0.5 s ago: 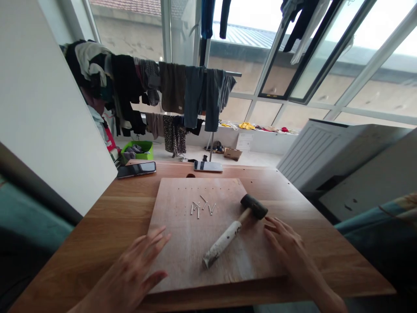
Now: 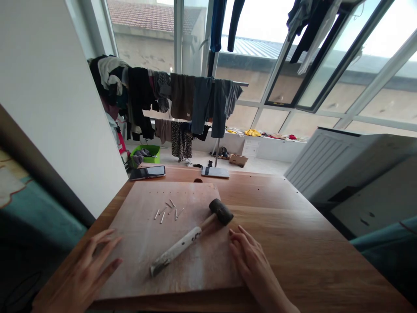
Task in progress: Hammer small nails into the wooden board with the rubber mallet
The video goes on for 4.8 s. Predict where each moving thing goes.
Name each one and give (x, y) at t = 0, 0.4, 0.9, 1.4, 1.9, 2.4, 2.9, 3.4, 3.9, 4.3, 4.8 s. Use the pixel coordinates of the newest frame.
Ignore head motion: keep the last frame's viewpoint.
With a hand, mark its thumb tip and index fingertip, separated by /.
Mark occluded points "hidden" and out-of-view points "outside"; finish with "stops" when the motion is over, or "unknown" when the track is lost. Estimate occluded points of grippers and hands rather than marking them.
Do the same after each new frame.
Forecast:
wooden board: (171, 231) (163, 232) (209, 227) stops
rubber mallet with white handle: (195, 233) (195, 233) (195, 233) (266, 237) (254, 213) (256, 212) (257, 213) (256, 212) (261, 210) stops
small silver nail: hidden hidden hidden hidden hidden hidden (232, 201) (234, 189) stops
left hand: (114, 257)/(123, 237) (113, 249)/(114, 233) (187, 234)/(187, 216) (233, 222)/(240, 211) (231, 221)/(235, 209) (240, 238)/(244, 219) (226, 204)/(227, 207) (233, 185)/(236, 183) (236, 191)/(239, 191) (236, 191)/(237, 187) (235, 191)/(237, 182)
right hand: (234, 246)/(228, 238) (216, 263)/(209, 250) (246, 233)/(244, 222) (253, 223)/(253, 223) (244, 210)/(244, 197) (241, 201)/(240, 201) (241, 198)/(241, 200) (240, 193)/(238, 194) (247, 191)/(246, 193) (251, 191)/(250, 194) (246, 195)/(246, 197)

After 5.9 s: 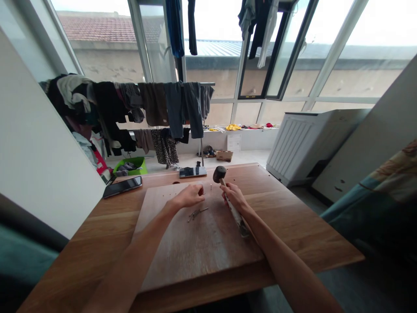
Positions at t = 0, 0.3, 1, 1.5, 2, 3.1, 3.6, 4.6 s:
rubber mallet with white handle: (230, 200) (232, 199) (227, 200) (226, 202) (225, 203) (228, 199) (226, 200) (214, 204)
small silver nail: hidden hidden hidden hidden hidden (206, 211) (194, 190) (196, 190)
left hand: (203, 197)/(204, 197) (202, 188)/(203, 189) (206, 188)/(206, 188) (205, 189)/(204, 189) (204, 188)/(205, 189) (206, 215)/(204, 213) (192, 192)/(194, 193) (197, 189)/(198, 191)
right hand: (221, 186)/(222, 189) (222, 184)/(224, 188) (219, 185)/(215, 184) (217, 187)/(213, 186) (215, 190)/(212, 188) (220, 185)/(217, 184) (219, 186)/(215, 185) (205, 188)/(202, 187)

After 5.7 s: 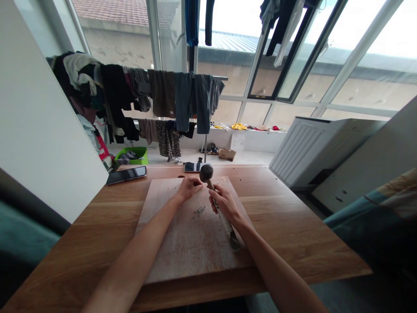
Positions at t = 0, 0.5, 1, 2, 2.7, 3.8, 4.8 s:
small silver nail: hidden hidden (203, 210) (194, 184) stops
left hand: (203, 186)/(203, 186) (200, 195)/(204, 193) (195, 212)/(200, 215) (195, 183)/(197, 181) (196, 185)/(197, 179) (195, 190)/(197, 186) (186, 183)/(187, 183)
right hand: (209, 191)/(208, 194) (212, 188)/(210, 190) (211, 189)/(210, 192) (211, 189)/(209, 191) (205, 191)/(205, 195) (208, 188)/(208, 191) (213, 185)/(211, 185)

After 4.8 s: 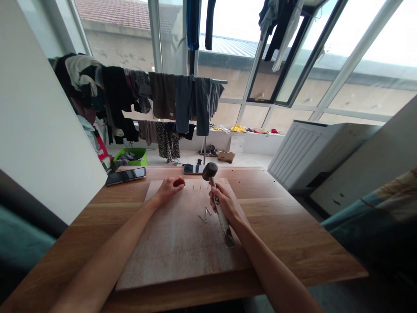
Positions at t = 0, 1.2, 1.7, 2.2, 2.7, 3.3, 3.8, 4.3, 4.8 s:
rubber mallet with white handle: (218, 203) (203, 204) (203, 204) (203, 204) (204, 206) (221, 201) (219, 202) (215, 205) (200, 211)
small silver nail: hidden hidden hidden hidden hidden (208, 214) (195, 186) (180, 187) (180, 188)
left hand: (185, 185)/(186, 184) (187, 185)/(187, 186) (186, 185)/(187, 186) (186, 188)/(187, 189) (187, 189)/(187, 188) (205, 210)/(209, 213) (191, 190)/(195, 189) (180, 188)/(181, 188) (181, 188)/(181, 189)
right hand: (212, 187)/(209, 187) (194, 189)/(196, 191) (194, 189)/(196, 192) (194, 190)/(195, 193) (194, 192)/(194, 193) (217, 180)/(219, 181) (214, 182)/(216, 181) (207, 186)/(208, 185) (188, 196)/(187, 198)

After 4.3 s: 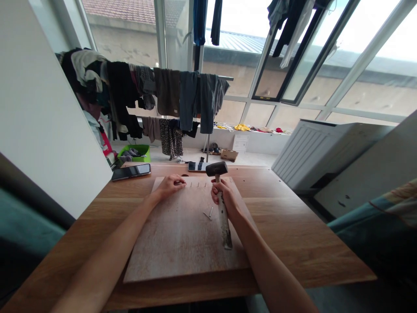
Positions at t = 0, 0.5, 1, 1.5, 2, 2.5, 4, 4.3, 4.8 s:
rubber mallet with white handle: (221, 203) (205, 208) (204, 209) (216, 199) (221, 197) (219, 200) (206, 205) (197, 206) (214, 199)
small silver nail: (207, 217) (207, 217) (207, 217) (207, 217) (206, 216) (178, 183) stops
left hand: (185, 185)/(186, 185) (185, 185)/(186, 186) (183, 186)/(186, 187) (191, 185)/(190, 183) (201, 218)/(202, 219) (178, 183)/(179, 180) (179, 186)/(180, 178) (178, 187)/(182, 179) (182, 184)/(181, 175)
right hand: (213, 183)/(214, 182) (194, 193)/(192, 195) (191, 193)/(188, 190) (208, 182)/(204, 179) (217, 180)/(212, 177) (214, 181)/(209, 178) (192, 190)/(191, 185) (183, 191)/(183, 188) (203, 185)/(201, 180)

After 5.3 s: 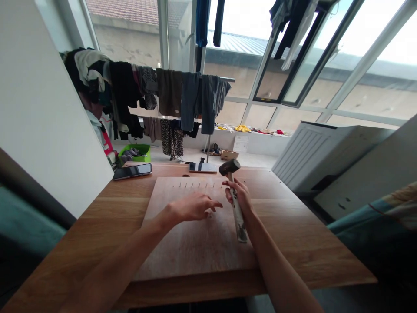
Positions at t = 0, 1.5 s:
rubber mallet with white handle: (235, 198) (213, 203)
small silver nail: (212, 213) (173, 184)
left hand: (207, 212)/(223, 211) (174, 186)/(175, 184)
right hand: (228, 181)/(226, 180) (202, 187)/(199, 184)

